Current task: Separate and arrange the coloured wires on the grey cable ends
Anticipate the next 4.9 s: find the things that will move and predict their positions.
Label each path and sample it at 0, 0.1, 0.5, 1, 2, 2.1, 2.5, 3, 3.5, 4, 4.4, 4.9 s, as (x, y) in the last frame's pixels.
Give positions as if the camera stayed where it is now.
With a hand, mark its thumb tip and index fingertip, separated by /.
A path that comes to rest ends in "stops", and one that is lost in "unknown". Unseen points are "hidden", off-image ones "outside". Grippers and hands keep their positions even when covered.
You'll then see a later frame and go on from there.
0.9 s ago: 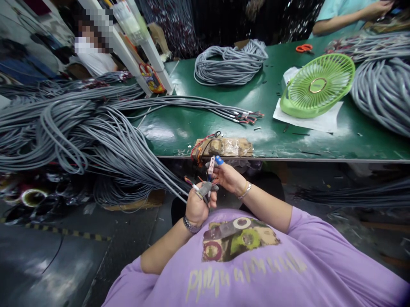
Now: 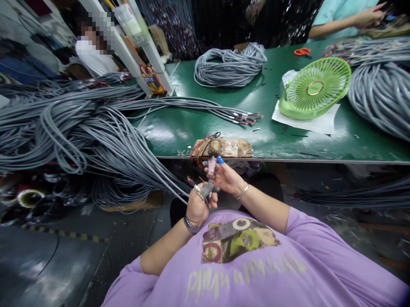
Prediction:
left hand: (211, 183)/(215, 190) (211, 184)/(215, 191) (208, 182)/(212, 188) (211, 182)/(214, 188) (209, 181)/(212, 187) (209, 181)/(213, 188) (209, 184)/(212, 190) (212, 187)/(214, 195) (219, 189)/(219, 202) (209, 184)/(215, 191) (212, 179)/(216, 187) (208, 184)/(212, 192)
right hand: (217, 157)/(208, 165) (219, 156)/(206, 165) (215, 158)/(207, 166) (214, 155)/(207, 163) (214, 157)/(208, 163) (213, 157)/(209, 164) (219, 157)/(208, 166) (215, 173)/(215, 178) (214, 184)/(214, 184) (216, 158)/(210, 170) (213, 153)/(207, 164) (217, 167)/(211, 177)

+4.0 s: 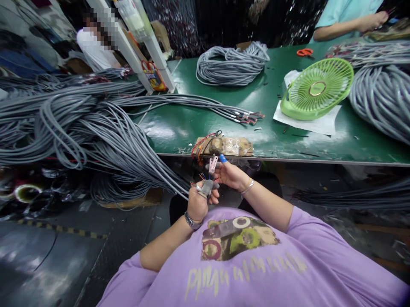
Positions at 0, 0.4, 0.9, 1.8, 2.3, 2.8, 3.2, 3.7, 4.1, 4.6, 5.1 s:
right hand: (217, 156)/(210, 168) (215, 151)/(208, 161) (219, 165)/(212, 175) (217, 164)/(215, 174) (217, 154)/(208, 164) (220, 155)/(208, 167) (214, 157)/(209, 166) (217, 153)/(209, 163) (220, 154)/(208, 165) (212, 178)/(212, 178) (210, 179)/(214, 180)

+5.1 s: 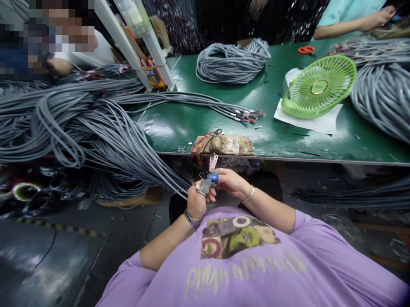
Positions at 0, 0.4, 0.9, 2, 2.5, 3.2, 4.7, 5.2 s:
left hand: (209, 180)/(212, 190) (206, 180)/(209, 189) (208, 177)/(212, 184) (207, 180)/(212, 188) (206, 176)/(211, 184) (208, 176)/(211, 184) (215, 185)/(219, 192) (218, 186)/(219, 197)
right hand: (210, 178)/(214, 179) (209, 178)/(214, 180) (220, 153)/(209, 165) (223, 152)/(212, 166) (217, 151)/(205, 161) (221, 150)/(206, 162) (221, 170)/(218, 175) (213, 182)/(216, 182)

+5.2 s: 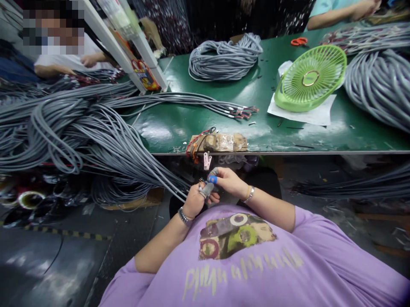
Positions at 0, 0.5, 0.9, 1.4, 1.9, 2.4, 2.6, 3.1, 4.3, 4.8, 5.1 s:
left hand: (213, 184)/(216, 194) (206, 183)/(211, 189) (206, 181)/(210, 189) (202, 180)/(206, 187) (200, 180)/(203, 186) (207, 185)/(209, 194) (206, 185)/(209, 193) (202, 181)/(208, 189) (205, 179)/(211, 187) stops
right hand: (208, 180)/(211, 180) (209, 176)/(210, 178) (203, 177)/(208, 178) (205, 178)/(209, 179) (208, 179)/(210, 180) (205, 180)/(205, 172) (206, 180)/(207, 172) (208, 156)/(205, 166) (211, 151)/(201, 161) (210, 149)/(203, 160) (214, 149)/(202, 160)

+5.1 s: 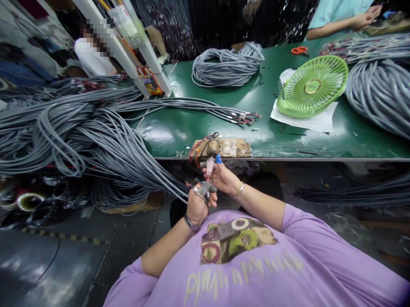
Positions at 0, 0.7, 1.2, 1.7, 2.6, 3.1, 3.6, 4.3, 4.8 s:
left hand: (208, 183)/(213, 190) (206, 184)/(210, 187) (209, 184)/(213, 188) (205, 183)/(208, 187) (205, 185)/(208, 189) (208, 188)/(210, 193) (215, 189)/(215, 199) (206, 187)/(210, 193) (215, 190)/(217, 201)
right hand: (217, 155)/(205, 165) (212, 158)/(205, 165) (216, 156)/(207, 165) (213, 158)/(206, 165) (216, 159)/(208, 168) (208, 181)/(211, 183) (208, 183)/(211, 184) (214, 176)/(216, 177) (206, 186)/(211, 186)

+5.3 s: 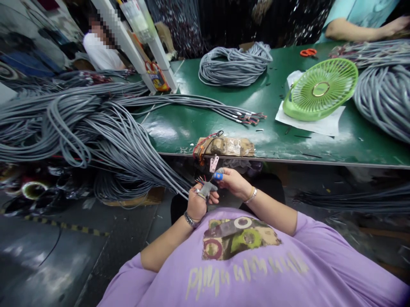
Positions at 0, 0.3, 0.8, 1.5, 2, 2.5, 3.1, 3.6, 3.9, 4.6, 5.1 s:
right hand: (215, 173)/(218, 176) (217, 153)/(211, 165) (216, 152)/(211, 164) (218, 153)/(209, 163) (217, 152)/(210, 162) (216, 165)/(211, 172) (210, 182)/(214, 182) (211, 181)/(214, 182) (213, 179)/(216, 180) (222, 171)/(220, 173) (214, 183)/(216, 183)

